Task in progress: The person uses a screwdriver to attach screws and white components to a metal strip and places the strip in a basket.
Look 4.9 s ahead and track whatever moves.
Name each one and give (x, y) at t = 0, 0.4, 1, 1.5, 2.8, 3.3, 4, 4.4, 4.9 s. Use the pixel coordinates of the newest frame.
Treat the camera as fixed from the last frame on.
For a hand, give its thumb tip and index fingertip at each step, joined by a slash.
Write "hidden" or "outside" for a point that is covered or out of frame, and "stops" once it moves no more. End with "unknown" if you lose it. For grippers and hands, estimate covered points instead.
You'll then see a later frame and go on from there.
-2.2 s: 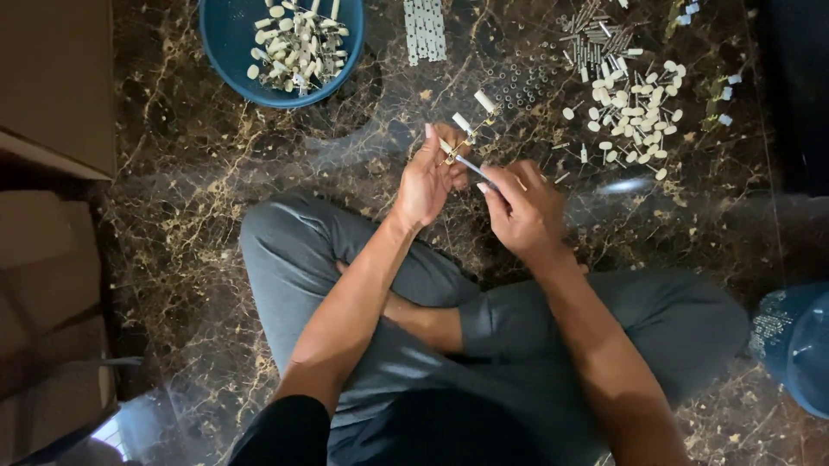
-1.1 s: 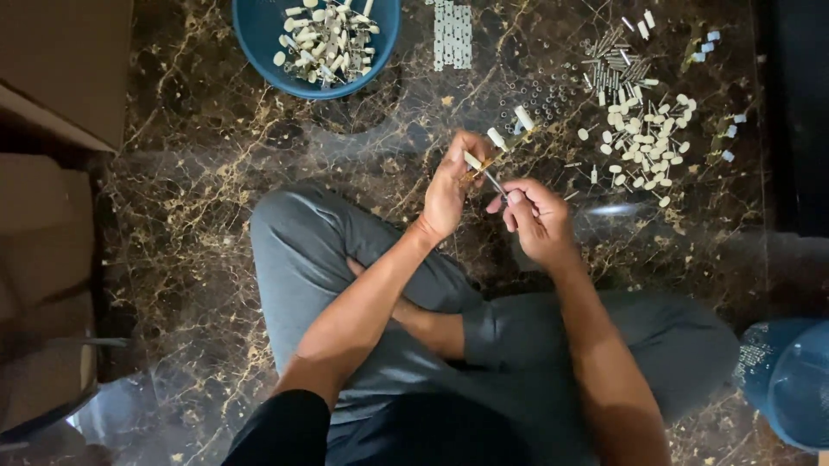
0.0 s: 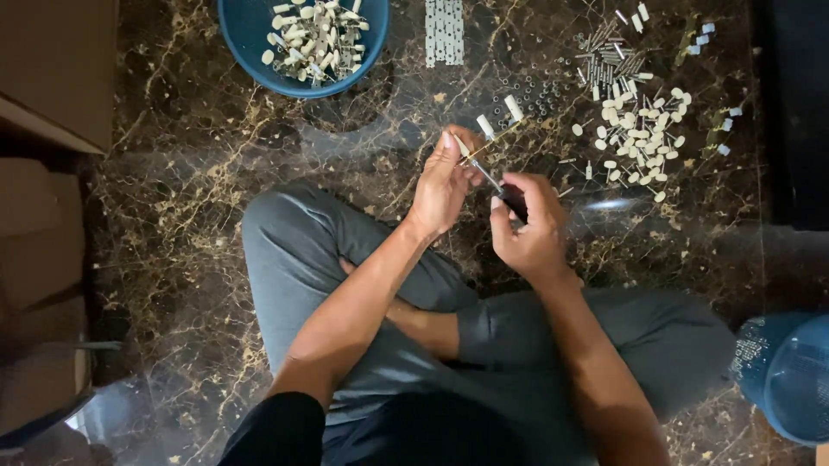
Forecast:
black-handled screwdriver: (501, 192) (495, 188) (488, 192) (494, 195) (497, 190) (499, 193) (494, 192) (495, 195) (527, 193)
brass tuning-peg strip with white rollers: (492, 141) (488, 142) (481, 142) (485, 145) (483, 142) (483, 142) (481, 140) (483, 139) (465, 124)
left hand: (446, 137)/(471, 148) (447, 131)/(466, 148) (442, 129)/(466, 146) (446, 131)/(469, 148) (442, 137)/(462, 150) (444, 138)/(464, 151) (437, 138)/(466, 150) (451, 137)/(468, 151) (430, 133)/(451, 147)
right hand: (496, 194)/(504, 175) (491, 201)/(491, 185) (481, 200)/(486, 185) (483, 196)/(492, 192) (488, 194)/(491, 182) (484, 200)/(493, 189) (486, 189)/(479, 190) (485, 192)/(478, 203) (512, 186)/(509, 188)

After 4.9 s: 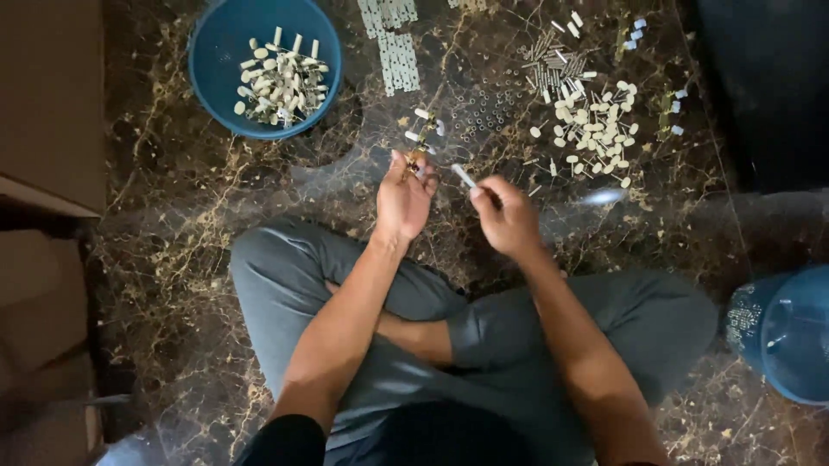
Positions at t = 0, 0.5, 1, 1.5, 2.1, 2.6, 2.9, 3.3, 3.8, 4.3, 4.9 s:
black-handled screwdriver: (479, 192) (469, 217) (480, 235) (480, 235) (480, 235) (480, 235) (480, 235) (463, 230) (507, 203) stops
brass tuning-peg strip with white rollers: (422, 140) (419, 145) (464, 169) (468, 180) (456, 185) (472, 201) (454, 174) (441, 168) (433, 168) (439, 172) (441, 175)
left hand: (391, 152)/(413, 162) (404, 157)/(421, 161) (433, 162)/(449, 171) (416, 157)/(454, 160) (414, 153)/(431, 145) (461, 182)/(476, 189) (436, 166)/(449, 169) (433, 164)/(440, 160) (427, 157)/(438, 162) (432, 161)/(442, 169) (434, 162)/(443, 168)
right hand: (476, 190)/(475, 193) (463, 220)/(467, 214) (515, 153)/(508, 127) (493, 171)/(490, 154) (483, 179)/(482, 170) (490, 169)/(485, 163) (502, 179)/(495, 176) (451, 222)/(445, 212) (493, 203)/(487, 191) (478, 211)/(462, 188) (478, 206)/(461, 190)

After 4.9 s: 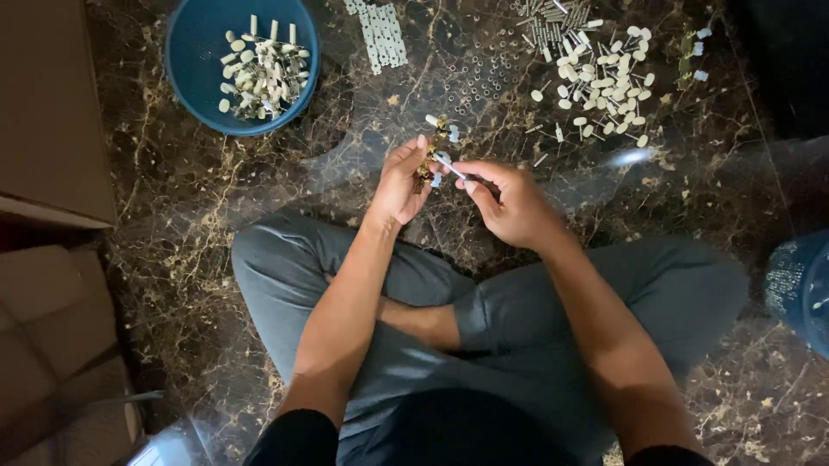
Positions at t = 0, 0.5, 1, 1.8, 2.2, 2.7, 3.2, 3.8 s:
black-handled screwdriver: (471, 180) (473, 178) (486, 189) (496, 180) (501, 171) (495, 169) (480, 173) (477, 173)
right hand: (470, 183)/(451, 168) (476, 179)/(456, 165) (485, 181)/(472, 178) (467, 182)/(477, 186) (468, 174)/(479, 179) (472, 178)/(476, 172) (472, 183)/(470, 167) (471, 181)/(470, 169)

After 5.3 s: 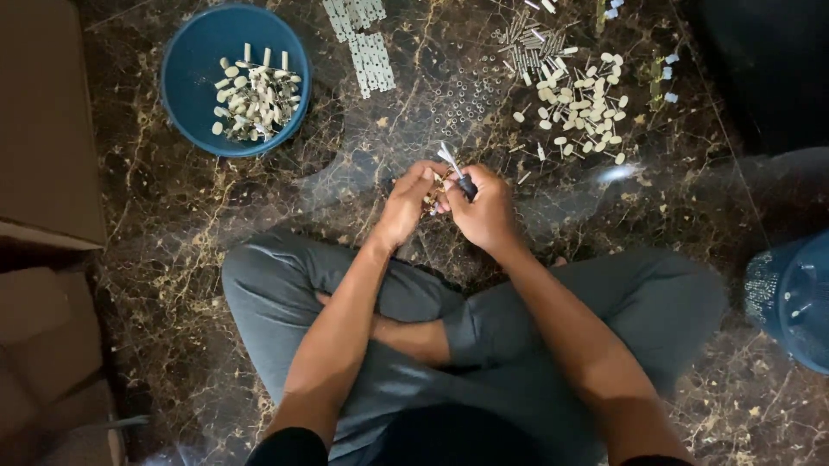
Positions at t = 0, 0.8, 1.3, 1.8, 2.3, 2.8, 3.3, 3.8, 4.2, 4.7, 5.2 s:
black-handled screwdriver: (462, 179) (456, 184) (477, 181) (472, 193) (469, 196) (472, 196) (477, 197) (471, 195) stops
right hand: (439, 186)/(441, 185) (452, 191)/(455, 185) (472, 190)/(470, 173) (472, 194)/(467, 186) (467, 202)/(458, 187) (471, 205)/(468, 193) (473, 206)/(471, 193) (466, 200)/(465, 184) (478, 190)/(474, 189) (458, 191)/(469, 186) (450, 184)/(452, 194)

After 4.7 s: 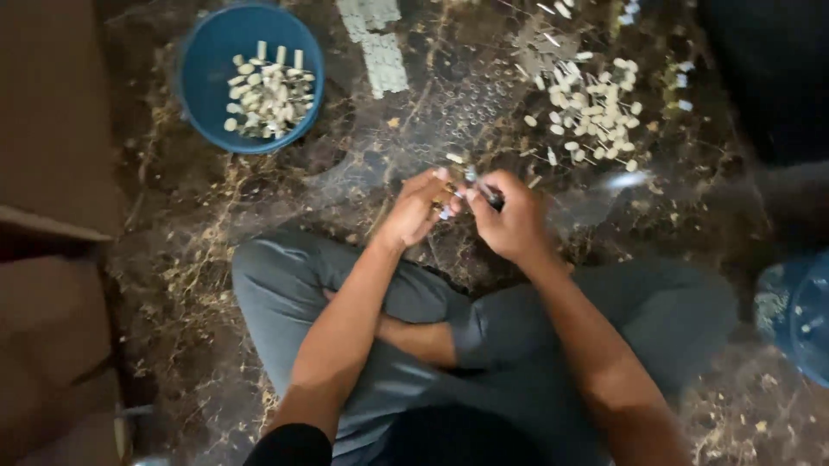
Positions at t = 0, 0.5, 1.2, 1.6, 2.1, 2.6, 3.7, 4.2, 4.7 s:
right hand: (467, 194)/(478, 189) (459, 187)/(461, 196) (463, 190)/(462, 197) (466, 189)/(467, 196) (468, 188)/(468, 194) (467, 186)/(471, 184) (487, 209)/(496, 207) (500, 198)/(505, 185) (498, 195)/(509, 179)

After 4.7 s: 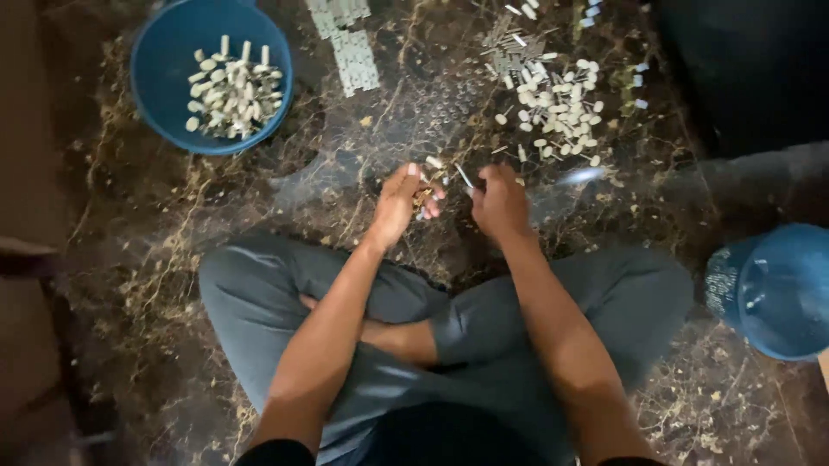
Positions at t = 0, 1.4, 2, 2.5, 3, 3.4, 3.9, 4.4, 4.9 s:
brass tuning-peg strip with white rollers: (429, 188) (434, 201) (434, 197) (439, 187) (442, 182) (439, 178) (421, 169) (435, 175) (439, 175)
small white cylindrical roller: (532, 3) (532, 3) (532, 3) (532, 3) (529, 3) outside (494, 154) hidden hidden
left hand: (415, 169)/(427, 177) (430, 178)/(434, 195) (429, 173)/(434, 190) (434, 165)/(435, 188) (436, 164)/(438, 182) (430, 179)/(433, 177) (417, 195)/(419, 174) (430, 190)/(428, 182) (438, 188)/(431, 181)
right hand: (472, 192)/(482, 177) (520, 137)/(517, 139) (590, 71)/(585, 66) outside outside outside (492, 155)/(490, 147) (445, 174)/(446, 167) (449, 173)/(447, 170)

